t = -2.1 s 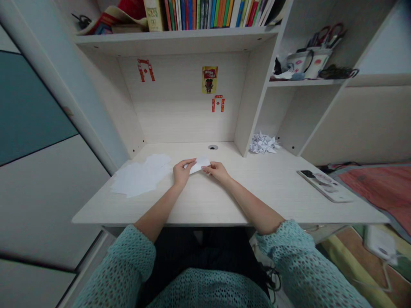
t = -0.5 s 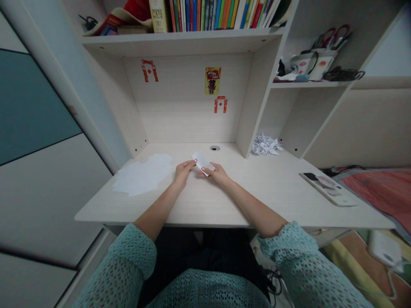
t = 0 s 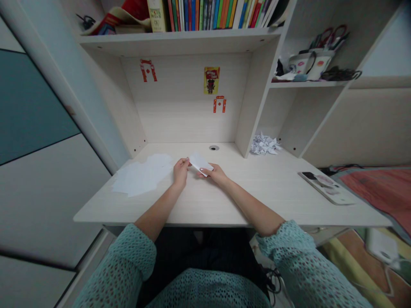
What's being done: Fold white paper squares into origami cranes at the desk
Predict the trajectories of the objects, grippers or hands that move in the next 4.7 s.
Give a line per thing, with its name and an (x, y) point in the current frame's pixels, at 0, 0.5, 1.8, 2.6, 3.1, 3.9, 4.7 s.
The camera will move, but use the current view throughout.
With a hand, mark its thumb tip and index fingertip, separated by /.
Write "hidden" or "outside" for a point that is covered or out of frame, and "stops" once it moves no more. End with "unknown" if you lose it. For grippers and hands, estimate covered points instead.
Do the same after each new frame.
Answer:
left hand: (189, 158)/(190, 164) (188, 158)/(190, 162) (196, 163)/(195, 161) (197, 163)/(197, 164) (194, 163)/(195, 163) (196, 167)/(197, 165) (201, 166)/(200, 159)
right hand: (201, 169)/(200, 168) (201, 169)/(200, 167) (205, 167)/(205, 168) (211, 161)/(213, 164) (213, 167)/(207, 163) (210, 165)/(212, 166) (207, 165)/(209, 160)

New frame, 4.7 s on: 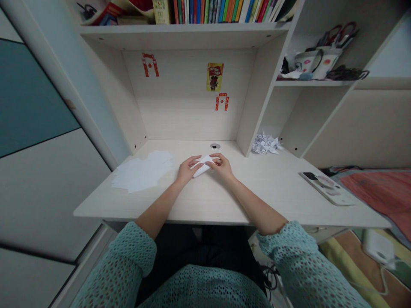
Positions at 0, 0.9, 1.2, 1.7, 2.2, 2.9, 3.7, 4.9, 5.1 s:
right hand: (208, 163)/(211, 158) (209, 161)/(209, 155) (209, 160)/(209, 155) (202, 165)/(205, 170) (203, 165)/(204, 169) (206, 163)/(206, 167) (212, 160)/(212, 164) (203, 166)/(203, 165) (202, 167)/(202, 165)

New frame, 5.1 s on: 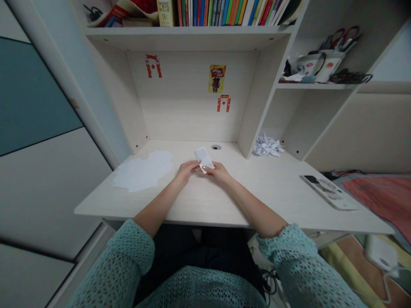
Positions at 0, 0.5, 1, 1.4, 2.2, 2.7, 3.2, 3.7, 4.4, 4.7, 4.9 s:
left hand: (200, 162)/(201, 164) (192, 156)/(191, 159) (190, 157)/(190, 162) (182, 155)/(184, 158) (198, 162)/(195, 161) (202, 163)/(202, 162) (199, 163)/(198, 161) (191, 156)/(193, 154) (198, 162)/(193, 154) stops
right hand: (203, 168)/(202, 166) (202, 171)/(201, 168) (201, 171)/(200, 169) (205, 166)/(205, 165) (207, 164)/(206, 166) (209, 162)/(211, 166) (214, 160)/(214, 161) (217, 162)/(215, 161) (215, 160)/(212, 158) (210, 165)/(210, 157) (210, 165)/(210, 157)

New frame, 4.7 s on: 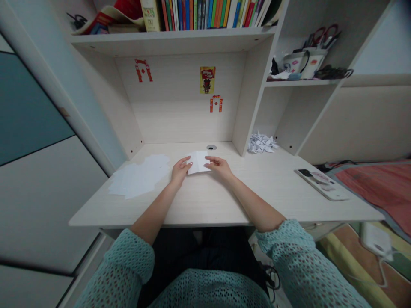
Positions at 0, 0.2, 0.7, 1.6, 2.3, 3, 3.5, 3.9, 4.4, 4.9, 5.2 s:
left hand: (193, 163)/(190, 157) (193, 163)/(191, 158) (198, 169)/(188, 157) (195, 166)/(194, 164) (197, 165)/(191, 158) (196, 165)/(192, 157) (195, 164)/(191, 157) (197, 164)/(195, 159) (197, 165)/(195, 162) (199, 168)/(193, 154) (195, 165)/(196, 155)

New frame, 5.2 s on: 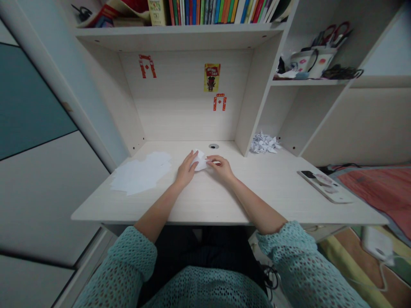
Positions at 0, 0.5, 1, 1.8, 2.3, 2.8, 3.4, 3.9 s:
left hand: (198, 164)/(199, 153) (195, 163)/(199, 155) (197, 164)/(198, 156) (199, 165)/(201, 160) (201, 163)/(203, 160) (198, 160)/(200, 159) (205, 167)/(204, 166) (204, 166)/(203, 167)

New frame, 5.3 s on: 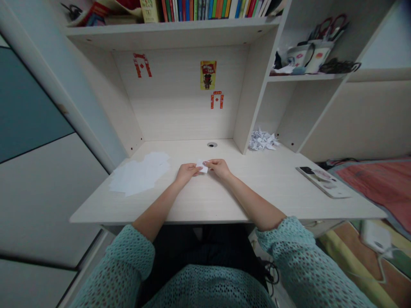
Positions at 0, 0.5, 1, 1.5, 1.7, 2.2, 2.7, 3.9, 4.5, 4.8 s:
white paper square: (202, 166) (202, 166) (201, 166) (202, 166) (203, 164) (202, 165) (202, 167) (201, 160) (207, 155) (200, 158)
left hand: (203, 168)/(202, 168) (202, 167)/(201, 167) (200, 166)/(199, 166) (202, 166)/(201, 168) (202, 165)/(202, 166) (201, 166)/(199, 168) (200, 165)/(196, 167) (198, 162)/(195, 165) stops
right hand: (204, 163)/(204, 166) (202, 165)/(206, 169) (205, 161)/(205, 168) (203, 163)/(207, 168) (205, 162)/(208, 167) (205, 163)/(208, 168) (203, 165)/(207, 169) (206, 158)/(206, 165) (214, 154)/(212, 162) (203, 162)/(203, 167)

